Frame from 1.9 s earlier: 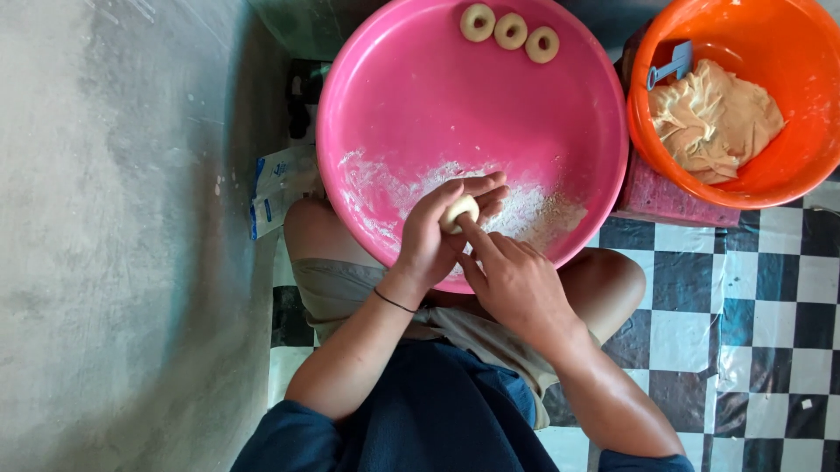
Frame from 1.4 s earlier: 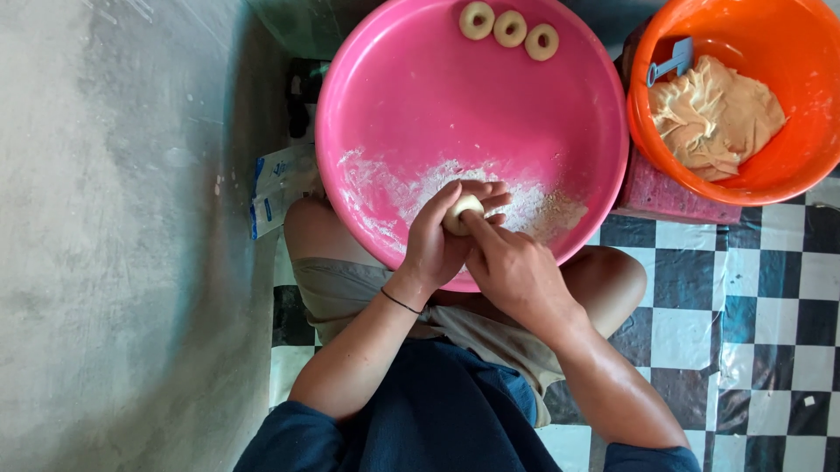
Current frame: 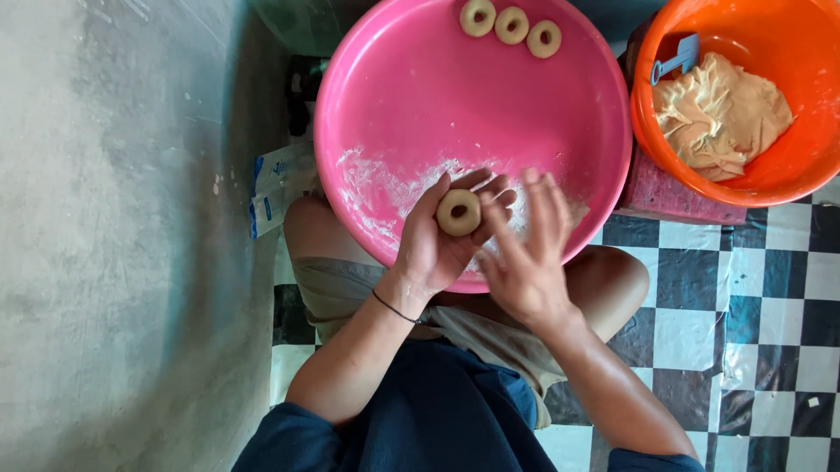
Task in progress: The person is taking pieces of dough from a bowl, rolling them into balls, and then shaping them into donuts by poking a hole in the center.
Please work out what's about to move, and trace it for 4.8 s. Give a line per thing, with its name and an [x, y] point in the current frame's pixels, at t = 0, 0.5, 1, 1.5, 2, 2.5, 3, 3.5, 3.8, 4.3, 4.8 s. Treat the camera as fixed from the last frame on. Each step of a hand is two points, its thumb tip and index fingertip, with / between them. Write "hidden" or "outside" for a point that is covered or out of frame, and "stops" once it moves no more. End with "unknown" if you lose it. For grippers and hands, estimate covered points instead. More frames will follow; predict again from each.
ring-shaped dough donut: [458, 212] [460, 210] [462, 213] [464, 220] [459, 213] [468, 218] [471, 230] [457, 224] stops
left hand: [446, 173]/[483, 171] [444, 172]/[483, 174] [450, 178]/[487, 173] [455, 183]/[503, 171] [442, 175]/[486, 156] [450, 188]/[489, 157] [454, 190]/[500, 157] [447, 182]/[480, 160] [454, 191]/[470, 139] [460, 195]/[483, 147] [458, 198]/[468, 146]
right hand: [478, 235]/[484, 195] [469, 238]/[466, 210] [477, 240]/[479, 203] [471, 249]/[474, 194] [491, 246]/[510, 184] [485, 258]/[491, 201] [465, 244]/[478, 206] [500, 214]/[515, 172] [475, 249]/[476, 192] [462, 244]/[463, 224] [455, 249]/[461, 223]

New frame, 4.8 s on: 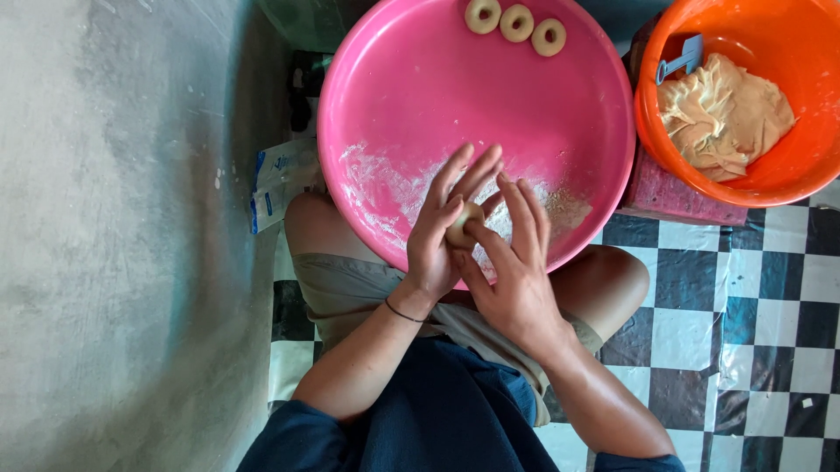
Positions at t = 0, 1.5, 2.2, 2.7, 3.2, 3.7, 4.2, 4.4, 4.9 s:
ring-shaped dough donut: [465, 224] [462, 219] [464, 221] [485, 232] [532, 181] [573, 63] [590, 56] stops
left hand: [461, 198]/[472, 145] [451, 183]/[486, 171] [454, 184]/[493, 168] [459, 179]/[490, 171] [484, 229]/[483, 197] [458, 238]/[464, 220] [460, 206]/[470, 192] [435, 137]/[472, 139] [662, 195]/[689, 166]
right hand: [458, 249]/[464, 223] [474, 236]/[483, 195] [494, 231]/[505, 189] [494, 233]/[496, 220] [537, 178]/[532, 160] [570, 70]/[579, 53] [547, 92]/[566, 52] [445, 187]/[460, 139] [677, 127]/[689, 93]

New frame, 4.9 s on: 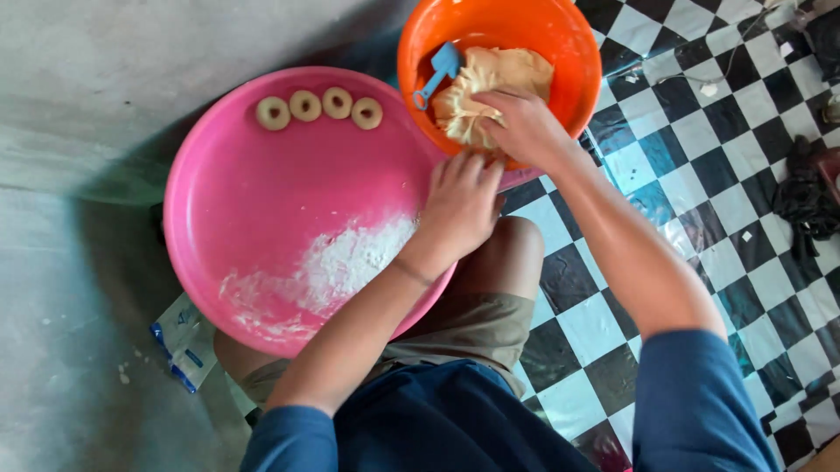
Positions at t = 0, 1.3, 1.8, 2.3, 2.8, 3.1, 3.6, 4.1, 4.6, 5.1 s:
small piece of dough: hidden hidden hidden [504, 117] [552, 111] [599, 91] [629, 72] [511, 137] [419, 183] [335, 225]
left hand: [497, 194]/[500, 163] [516, 183]/[501, 170] [516, 180]/[496, 173] [513, 178]/[500, 164] [519, 183]/[500, 172] [520, 169]/[513, 141] [514, 124]/[512, 107] [500, 94]/[529, 91] [367, 174]/[414, 135] [296, 201]/[334, 217]
right hand: [483, 127]/[474, 99] [467, 146]/[475, 111] [488, 140]/[480, 118] [504, 128]/[503, 111] [555, 114]/[551, 100] [618, 71]/[599, 71] [634, 78]/[627, 56] [518, 158]/[516, 99] [392, 192]/[383, 128] [399, 143]/[383, 115]

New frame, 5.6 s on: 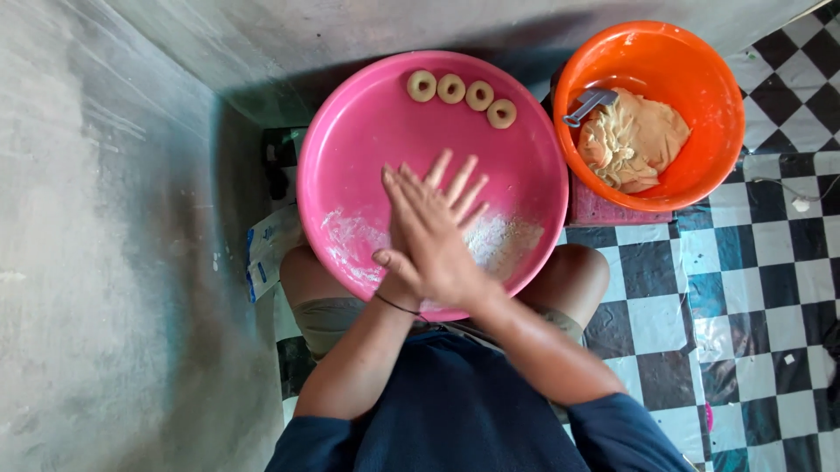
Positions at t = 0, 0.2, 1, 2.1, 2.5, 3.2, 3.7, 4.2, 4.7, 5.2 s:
small piece of dough: [449, 200] [453, 202] [475, 213] [464, 211] [461, 210] [455, 215] [444, 216] [466, 210] [436, 232] [443, 223]
left hand: [392, 188]/[441, 149] [376, 181]/[430, 150] [460, 162]/[476, 185] [398, 177]/[448, 143] [480, 199]/[474, 195] [452, 219]/[445, 205] [413, 217]/[403, 198] [437, 224]/[433, 201] [448, 237]/[442, 223] [426, 230]/[423, 214]
right hand: [379, 254]/[387, 179] [379, 253]/[391, 187] [503, 204]/[482, 164] [412, 252]/[424, 181] [485, 170]/[505, 124] [466, 225]/[463, 201] [480, 222]/[481, 208] [473, 217]/[471, 202] [454, 241]/[451, 217] [474, 228]/[475, 212]

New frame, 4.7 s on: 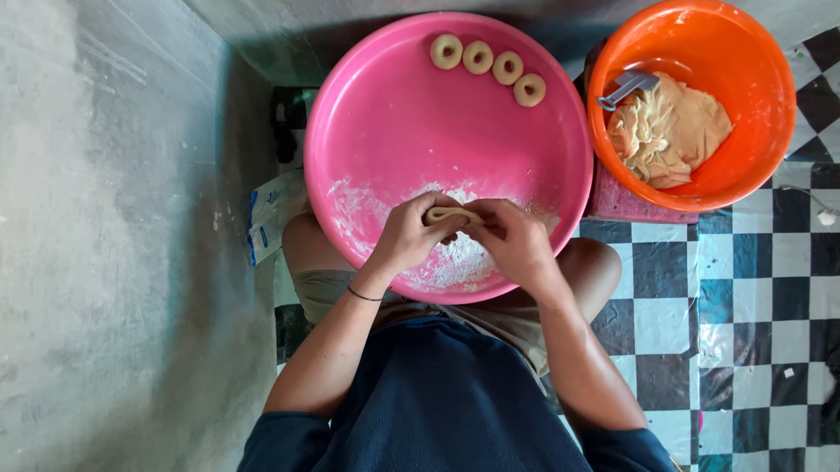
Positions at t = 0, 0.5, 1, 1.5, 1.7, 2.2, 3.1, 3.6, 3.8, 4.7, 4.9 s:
small piece of dough: [454, 215] [462, 207] [461, 211] [462, 213] [457, 219] [456, 218] [449, 207] [461, 216] [460, 213] [484, 208] [478, 210]
left hand: [466, 222]/[461, 207] [444, 212]/[442, 196] [463, 218]/[458, 199] [440, 203]/[453, 195] [474, 233]/[463, 209] [454, 222]/[450, 209] [449, 206]/[449, 203] [451, 210]/[452, 202] [459, 216]/[457, 202] [452, 211]/[456, 197] [462, 204]/[473, 199]
right hand: [472, 227]/[472, 201] [494, 216]/[496, 200] [468, 221]/[474, 202] [484, 222]/[479, 204] [469, 238]/[471, 214] [490, 231]/[486, 216] [456, 224]/[462, 192] [457, 231]/[462, 193] [462, 226]/[465, 203] [507, 211]/[513, 194] [473, 230]/[477, 205]

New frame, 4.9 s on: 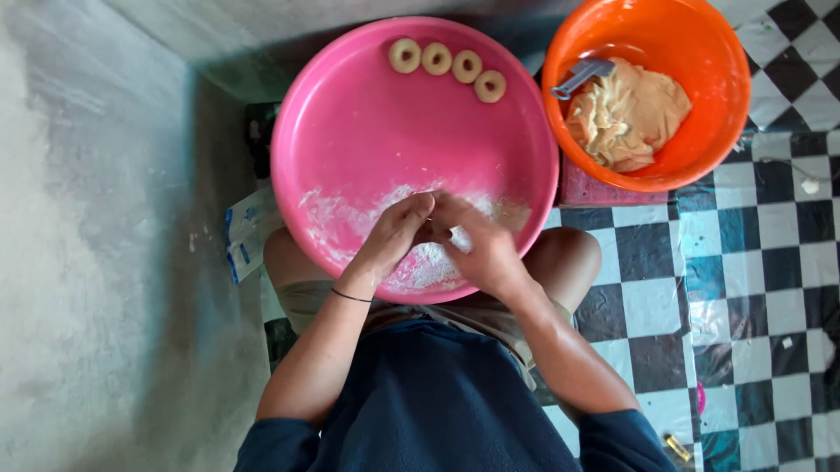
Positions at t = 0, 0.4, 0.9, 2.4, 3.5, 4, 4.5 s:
small piece of dough: [446, 206] [434, 211] [423, 210] [425, 224] [431, 228] [437, 219] [431, 238]
left hand: [429, 202]/[441, 196] [435, 219]/[431, 186] [426, 221]/[425, 193] [419, 217]/[425, 206] [435, 242]/[432, 208] [432, 228]/[428, 212] [403, 215]/[402, 202]
right hand: [441, 227]/[442, 202] [583, 124]/[596, 107] [604, 127]/[599, 116] [424, 239]/[424, 204] [443, 237]/[443, 211] [453, 231]/[450, 206] [468, 248]/[464, 228]

